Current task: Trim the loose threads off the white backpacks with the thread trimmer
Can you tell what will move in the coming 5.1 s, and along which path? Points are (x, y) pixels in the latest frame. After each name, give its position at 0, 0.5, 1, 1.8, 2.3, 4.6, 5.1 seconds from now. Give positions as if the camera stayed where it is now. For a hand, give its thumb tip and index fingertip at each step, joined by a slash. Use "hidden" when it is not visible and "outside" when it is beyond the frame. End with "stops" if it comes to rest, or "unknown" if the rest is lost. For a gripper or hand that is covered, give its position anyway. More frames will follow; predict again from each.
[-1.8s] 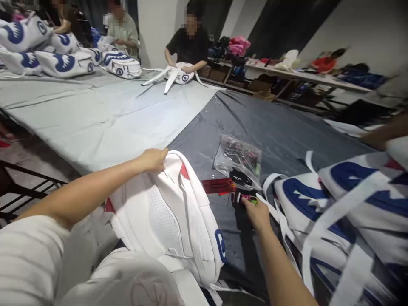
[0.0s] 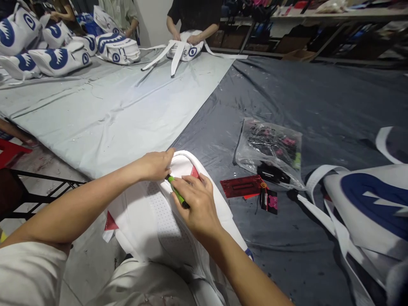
white shark-print backpack: (171, 219) (165, 213) (165, 221) (155, 271) (164, 251) (175, 274) hidden
green and black thread trimmer: (178, 191) (296, 208) (285, 223) (240, 288) (192, 205) outside hidden
small black and pink tag: (268, 201) (272, 199) (252, 205) (192, 223) (178, 188) hidden hidden
left hand: (169, 170)/(173, 157) (169, 170)/(170, 156) (169, 170)/(170, 157) (184, 228)/(190, 233) (146, 185)/(138, 163) unknown
right hand: (176, 192)/(171, 187) (285, 200)/(287, 200) unknown

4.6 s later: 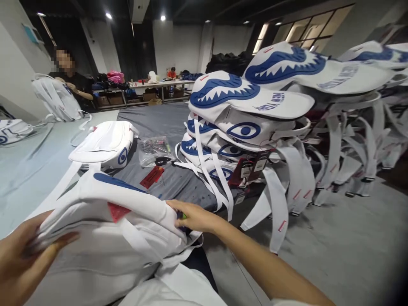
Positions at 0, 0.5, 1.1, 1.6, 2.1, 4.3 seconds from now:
white shark-print backpack: (108, 238) (209, 88) (256, 83) (268, 75) (259, 80) (259, 80)
green and black thread trimmer: (182, 216) (341, 207) (263, 120) (230, 156) (198, 190) (202, 183)
long red hang tag: (152, 177) (152, 177) (152, 177) (152, 177) (159, 173) hidden
right hand: (176, 225)/(163, 203) (314, 191)/(308, 181) (243, 106)/(241, 103) (243, 117)/(239, 107) (204, 189)/(192, 182) (202, 176)/(201, 177)

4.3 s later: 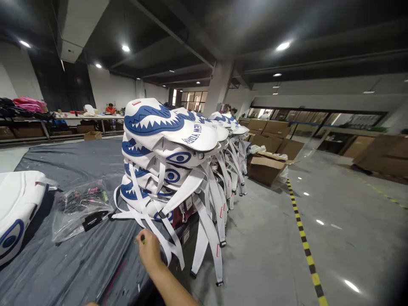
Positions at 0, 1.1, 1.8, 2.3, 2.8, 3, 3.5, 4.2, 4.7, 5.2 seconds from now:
green and black thread trimmer: (143, 240) (208, 168) (213, 169) (224, 164) (225, 161) (223, 164) (212, 174) (207, 175) hidden hidden
long red hang tag: hidden hidden hidden (211, 153) (227, 143) (227, 150) (225, 152) (228, 154) (224, 159) (224, 163)
right hand: (142, 230)/(142, 231) (206, 166)/(202, 161) (211, 166)/(204, 166) (217, 152)/(215, 160) (215, 157)/(213, 161) (213, 160)/(211, 163) (206, 171)/(197, 168) (203, 175)/(199, 172) (205, 176)/(202, 175) (204, 177)/(202, 175)

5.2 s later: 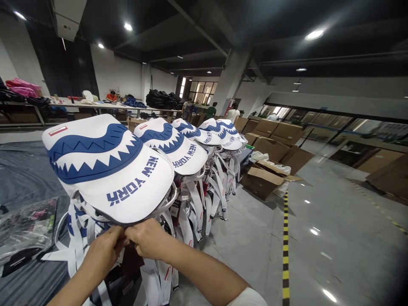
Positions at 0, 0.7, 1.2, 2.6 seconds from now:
green and black thread trimmer: hidden (131, 242) (131, 241) (143, 233)
left hand: (122, 237)/(123, 240) (120, 240)/(122, 238) (119, 239)/(120, 237) (132, 239)/(132, 236)
right hand: (133, 242)/(131, 238) (129, 241)/(126, 236) (126, 237)/(126, 231) (131, 233)/(133, 229)

